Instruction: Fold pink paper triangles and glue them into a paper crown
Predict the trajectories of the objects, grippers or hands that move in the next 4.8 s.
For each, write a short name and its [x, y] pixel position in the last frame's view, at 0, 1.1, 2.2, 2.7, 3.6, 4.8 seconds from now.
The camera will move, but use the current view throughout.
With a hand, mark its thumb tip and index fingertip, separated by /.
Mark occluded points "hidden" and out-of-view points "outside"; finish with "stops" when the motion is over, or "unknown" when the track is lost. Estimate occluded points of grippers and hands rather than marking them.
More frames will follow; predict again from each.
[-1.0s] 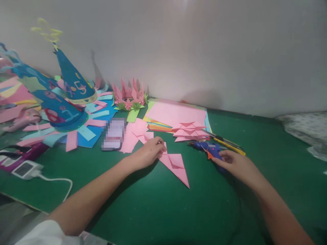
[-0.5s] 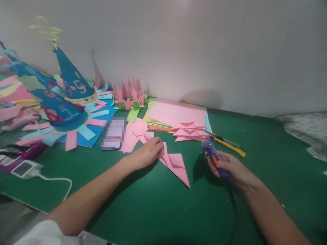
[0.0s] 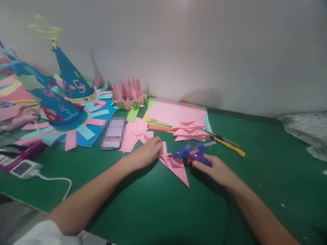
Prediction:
blue hot glue gun: [193, 154] [190, 157] [197, 152] [205, 147] stops
left hand: [158, 151]/[161, 154] [159, 150]/[161, 154] [161, 153]/[163, 157] [165, 162]/[164, 157] [166, 164]/[163, 157] [167, 161]/[166, 160]
right hand: [192, 160]/[194, 166] [188, 164]/[187, 163] [195, 161]/[199, 165] [204, 151]/[213, 153] [176, 177]/[168, 167] [177, 178]/[167, 167]

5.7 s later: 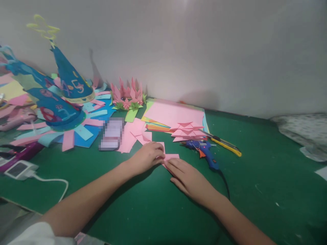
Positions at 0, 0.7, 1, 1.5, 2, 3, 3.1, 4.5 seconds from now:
chain of joined pink paper triangles: [161, 155] [161, 153] [160, 150] [162, 154] [162, 154] [152, 135] stops
left hand: [165, 159]/[164, 160] [163, 162]/[162, 164] [161, 163]/[161, 166] [164, 156]/[167, 153] [165, 156]/[166, 158] [157, 144]/[159, 146] [157, 144]/[158, 145] [157, 148]/[157, 153]
right hand: [172, 178]/[163, 165] [172, 176]/[164, 167] [173, 175]/[163, 167] [173, 175]/[163, 165] [173, 176]/[163, 166] [170, 181]/[159, 172] [172, 179]/[161, 170] [190, 125]/[186, 126]

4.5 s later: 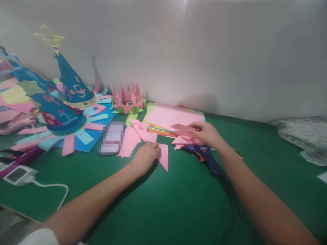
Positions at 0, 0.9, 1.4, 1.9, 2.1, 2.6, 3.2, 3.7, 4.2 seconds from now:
folded pink paper triangle: [185, 129] [182, 169] [177, 169] [173, 173] stops
left hand: [158, 152]/[157, 157] [155, 158]/[159, 156] [157, 157]/[158, 156] [158, 157]/[156, 157] [159, 158]/[157, 156] [162, 164]/[162, 153] [162, 164]/[159, 158] stops
right hand: [190, 129]/[187, 130] [182, 164]/[185, 170] [177, 165]/[178, 167] [174, 168]/[172, 163] [174, 166]/[168, 159] [170, 166]/[165, 161] [170, 166]/[164, 160] [169, 167]/[165, 156] [169, 166]/[165, 155]

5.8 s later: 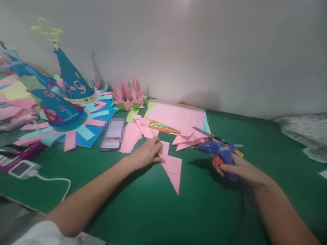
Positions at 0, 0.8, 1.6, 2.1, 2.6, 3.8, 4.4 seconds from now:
blue hot glue gun: [221, 152] [189, 158] [188, 160] [189, 162] [191, 156] [204, 150] [216, 149]
left hand: [164, 161]/[160, 153] [165, 161]/[160, 154] [165, 161]/[160, 154] [165, 161]/[160, 154] [165, 161]/[160, 153] [165, 160]/[166, 159] [163, 154]/[163, 155]
right hand: [217, 166]/[220, 170] [187, 166]/[186, 166] [187, 165]/[185, 164] [186, 167]/[185, 167] [191, 159]/[193, 158] [206, 151]/[212, 159] [214, 152]/[224, 160]

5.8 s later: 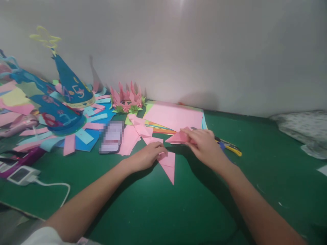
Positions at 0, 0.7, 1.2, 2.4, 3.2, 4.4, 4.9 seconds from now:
folded pink paper triangle: [181, 137] [183, 162] [183, 171] [178, 180] stops
left hand: [159, 154]/[168, 157] [160, 156]/[163, 155] [158, 156]/[161, 156] [165, 171]/[164, 156] [165, 171]/[164, 157] [166, 167]/[163, 165] [167, 167]/[166, 162]
right hand: [189, 140]/[181, 132] [183, 161]/[179, 157] [179, 163]/[181, 165] [174, 168]/[167, 164] [174, 172]/[175, 167] [172, 170]/[174, 167] [217, 155]/[225, 155]

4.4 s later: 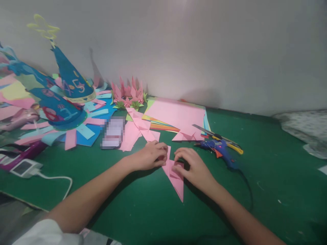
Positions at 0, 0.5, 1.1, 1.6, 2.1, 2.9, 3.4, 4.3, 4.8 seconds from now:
blue hot glue gun: [221, 148] [220, 147] [226, 148] [193, 161] [192, 162] [193, 164] [192, 163] [206, 150] [219, 146]
right hand: [173, 167]/[175, 164] [218, 153]/[226, 153] [219, 162]/[220, 162] [193, 170]/[195, 173] [190, 168]/[189, 171] [191, 170]/[189, 172] [192, 169]/[193, 173] [203, 156]/[207, 163] [215, 150]/[218, 158]

